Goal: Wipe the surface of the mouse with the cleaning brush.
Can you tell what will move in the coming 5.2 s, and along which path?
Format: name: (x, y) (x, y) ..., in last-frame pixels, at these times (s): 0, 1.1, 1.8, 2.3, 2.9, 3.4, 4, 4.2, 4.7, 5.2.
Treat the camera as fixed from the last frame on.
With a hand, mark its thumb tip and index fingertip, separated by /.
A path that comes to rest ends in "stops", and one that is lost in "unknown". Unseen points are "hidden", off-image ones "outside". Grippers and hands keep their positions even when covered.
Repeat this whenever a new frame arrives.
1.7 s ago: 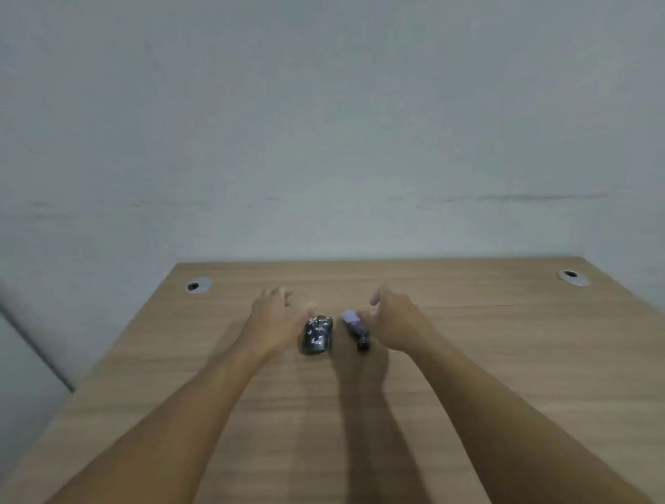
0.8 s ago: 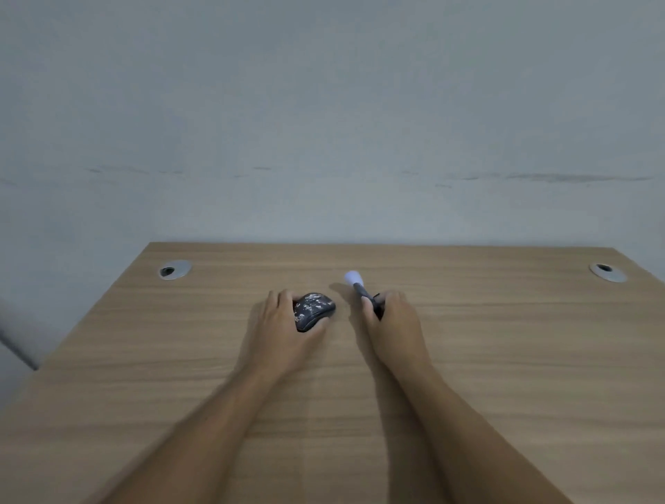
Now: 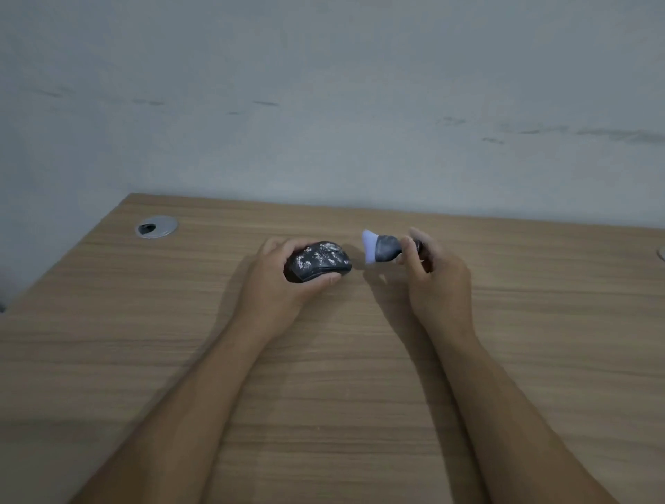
cleaning brush with dark handle and lilac bristles: (390, 247) (371, 263) (368, 252) (366, 260) (374, 266) (375, 259) (358, 246) (366, 257) (369, 257) (373, 259)
right hand: (410, 241)/(407, 235) (383, 252)/(379, 253) (382, 241)/(380, 247) (377, 247)/(374, 256) (381, 247)/(377, 256) (382, 239)/(380, 248) (374, 227)/(369, 240) (374, 238)/(372, 246) (379, 237)/(376, 246) (383, 238)/(379, 249)

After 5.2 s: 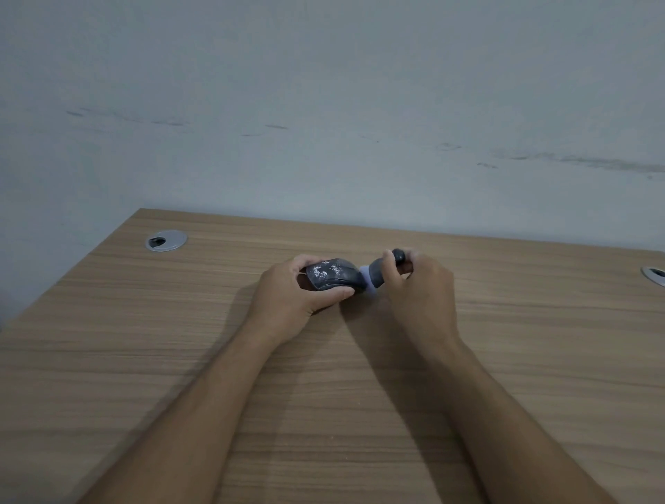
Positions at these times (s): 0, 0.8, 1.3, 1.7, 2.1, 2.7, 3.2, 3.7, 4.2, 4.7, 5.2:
black computer mouse: (336, 275) (329, 273) (331, 269) (330, 270) (331, 274) (337, 259) (337, 261) (340, 260) (340, 259) stops
cleaning brush with dark handle and lilac bristles: (381, 270) (369, 260) (379, 264) (378, 265) (353, 254) (386, 252) (379, 240) (373, 230) (372, 235) (374, 241) (382, 250)
left hand: (350, 292)/(332, 264) (346, 292)/(328, 260) (346, 285)/(328, 259) (345, 286)/(326, 259) (352, 291)/(332, 259) (347, 277)/(335, 251) (352, 278)/(335, 249) (353, 279)/(340, 247) (353, 280)/(338, 247) (349, 277)/(335, 246) (346, 277)/(330, 247)
right hand: (391, 250)/(387, 261) (374, 243)/(373, 249) (387, 246)/(385, 258) (387, 247)/(383, 259) (362, 234)/(363, 247) (400, 232)/(399, 254) (394, 221)/(388, 240) (388, 208)/(386, 225) (387, 213)/(385, 226) (384, 220)/(386, 237) (396, 234)/(398, 260)

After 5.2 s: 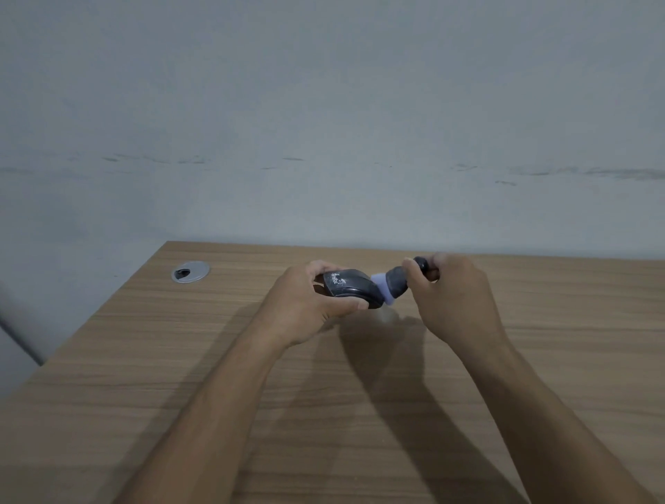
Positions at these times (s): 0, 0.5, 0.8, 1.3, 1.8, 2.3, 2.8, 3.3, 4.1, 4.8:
cleaning brush with dark handle and lilac bristles: (400, 279) (398, 272) (370, 273) (386, 278) (389, 256) (383, 258) (387, 258) (400, 263) (360, 265) (376, 256)
left hand: (365, 307)/(347, 276) (364, 310)/(347, 277) (362, 311)/(349, 280) (362, 310)/(350, 280) (368, 305)/(362, 265) (365, 305)/(359, 256) (357, 301)/(357, 251) (358, 304)/(354, 255) (366, 291)/(340, 273) (363, 291)/(342, 272)
right hand: (413, 262)/(417, 288) (411, 256)/(410, 275) (382, 256)/(386, 275) (394, 259)/(399, 279) (404, 236)/(403, 251) (401, 236)/(399, 250) (404, 237)/(403, 251) (409, 246)/(409, 260) (376, 250)/(378, 264) (391, 247)/(393, 261)

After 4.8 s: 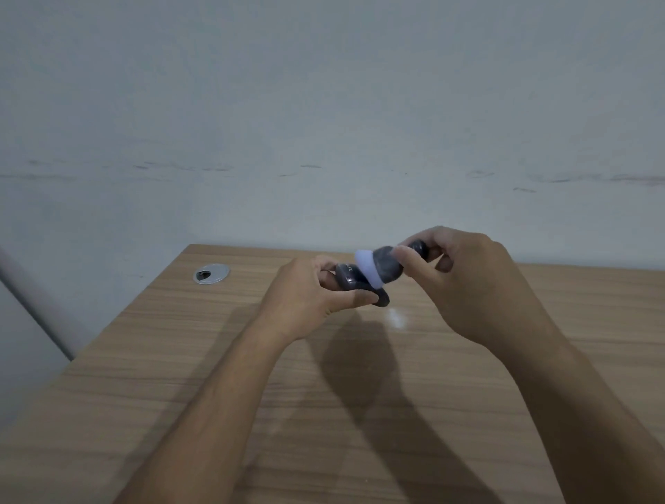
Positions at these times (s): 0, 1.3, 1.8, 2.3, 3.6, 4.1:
black computer mouse: (359, 285) (357, 287) (359, 290) (371, 284) (350, 283) (343, 274)
cleaning brush with dark handle and lilac bristles: (390, 262) (378, 275) (380, 269) (399, 251) (375, 256) (384, 263)
left hand: (376, 296)/(356, 276) (362, 305)/(363, 269) (361, 307)/(366, 269) (361, 303)/(376, 253) (356, 284)/(346, 286) (347, 271)/(341, 281)
right hand: (405, 253)/(406, 266) (385, 261)/(389, 270) (393, 255)/(395, 264) (420, 232)/(419, 250) (395, 242)/(391, 253) (401, 249)/(399, 261)

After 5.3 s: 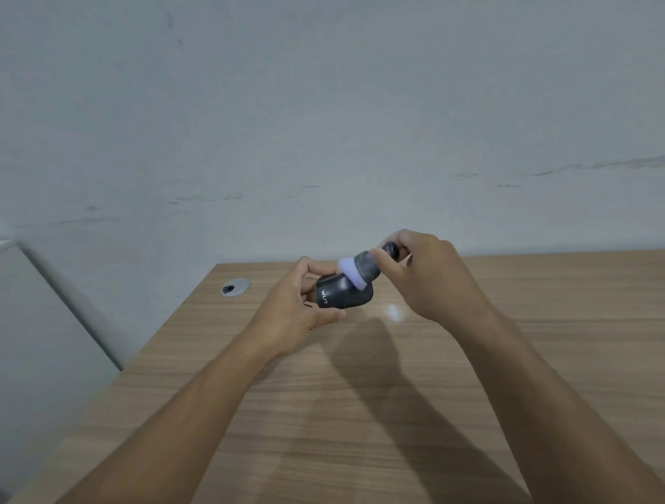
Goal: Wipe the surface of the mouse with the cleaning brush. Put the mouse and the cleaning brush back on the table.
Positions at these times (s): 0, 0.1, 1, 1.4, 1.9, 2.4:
black computer mouse: (344, 290) (342, 291) (336, 272) (338, 272) (343, 309) (343, 306)
cleaning brush with dark handle and lilac bristles: (368, 265) (389, 266) (381, 267) (383, 281) (393, 293) (380, 307)
left hand: (337, 320)/(329, 282) (341, 322)/(329, 285) (335, 297)/(330, 261) (339, 297)/(330, 262) (359, 317)/(329, 311) (357, 295)/(329, 306)
right hand: (380, 252)/(380, 260) (395, 253)/(396, 263) (395, 259)/(396, 269) (393, 272)/(395, 280) (397, 288)/(409, 297) (377, 314)/(379, 299)

